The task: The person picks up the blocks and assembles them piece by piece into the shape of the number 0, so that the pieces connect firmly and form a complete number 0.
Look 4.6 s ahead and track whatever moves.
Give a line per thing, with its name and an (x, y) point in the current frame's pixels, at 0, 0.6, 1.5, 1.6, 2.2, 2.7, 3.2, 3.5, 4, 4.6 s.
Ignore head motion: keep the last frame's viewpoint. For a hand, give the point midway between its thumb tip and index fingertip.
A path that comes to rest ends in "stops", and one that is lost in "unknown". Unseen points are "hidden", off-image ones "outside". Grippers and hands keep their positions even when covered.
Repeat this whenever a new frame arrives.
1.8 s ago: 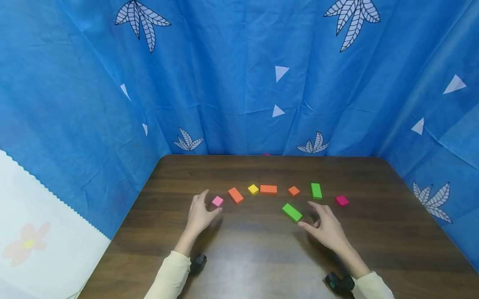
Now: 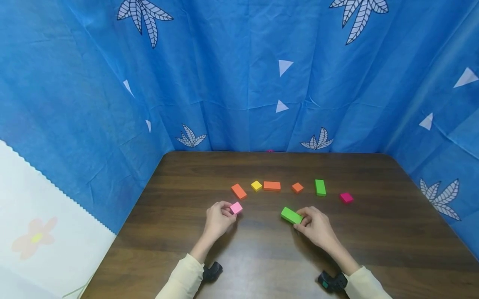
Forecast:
light pink square block: (237, 208) (249, 222) (258, 239) stops
green rectangular block: (291, 216) (283, 236) (279, 249) stops
magenta square block: (347, 198) (347, 198) (347, 198) (347, 198) (347, 198) (347, 198) (347, 198) (346, 197) (345, 198) (340, 206)
left hand: (233, 214) (245, 228) (254, 244) (254, 245) stops
right hand: (297, 223) (289, 243) (283, 256) (283, 256) (283, 254) (331, 205) (351, 196) (350, 199) (351, 200) (344, 210)

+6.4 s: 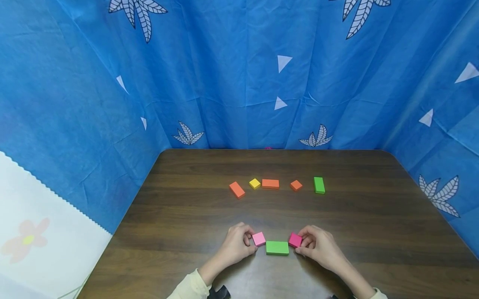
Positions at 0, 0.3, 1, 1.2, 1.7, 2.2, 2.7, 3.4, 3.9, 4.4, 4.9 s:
orange rectangular block: (237, 189) (237, 189) (237, 189) (237, 189) (237, 189) (238, 190) (250, 206) (256, 221) stops
left hand: (255, 246) (255, 247) (255, 243) (246, 222) (232, 190) (234, 192) (247, 208) (254, 224) stops

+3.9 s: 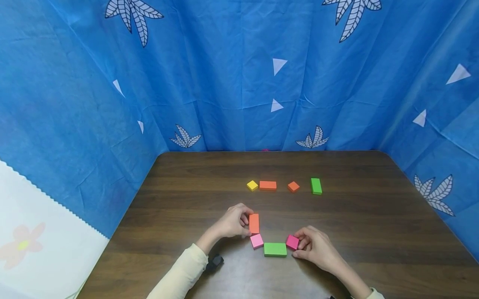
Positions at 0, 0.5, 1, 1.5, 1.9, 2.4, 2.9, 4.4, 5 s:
green rectangular block: (317, 186) (317, 186) (317, 186) (317, 186) (317, 186) (317, 186) (317, 186) (314, 190) (297, 213)

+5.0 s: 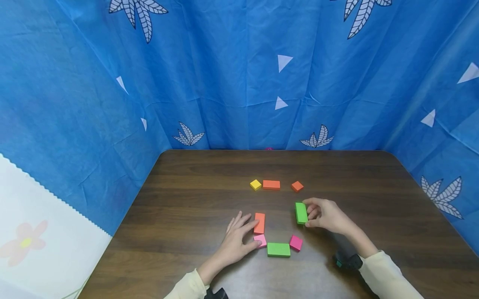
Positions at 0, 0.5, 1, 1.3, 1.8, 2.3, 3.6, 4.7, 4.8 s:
green rectangular block: (301, 213) (296, 222) stops
orange square block: (297, 186) (297, 186) (297, 186) (297, 186) (297, 186) (297, 186) (296, 189) (289, 206) (289, 207)
right hand: (305, 216) (299, 226) (299, 229) (299, 229) (305, 210) (304, 184) (300, 190) (292, 207) (292, 207)

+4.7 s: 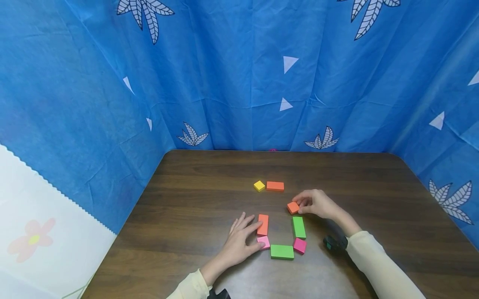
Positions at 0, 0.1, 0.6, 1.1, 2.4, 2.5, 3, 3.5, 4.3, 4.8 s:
yellow square block: (259, 186) (259, 186) (259, 186) (259, 186) (259, 186) (259, 186) (259, 186) (259, 186) (260, 190) (265, 204)
right hand: (296, 209) (296, 209) (296, 212) (298, 207) (297, 228) stops

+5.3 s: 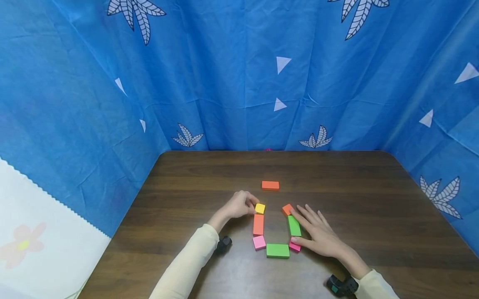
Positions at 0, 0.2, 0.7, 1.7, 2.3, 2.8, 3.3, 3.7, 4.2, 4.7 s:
left hand: (257, 210) (257, 210) (256, 209) (261, 210) (263, 227) stops

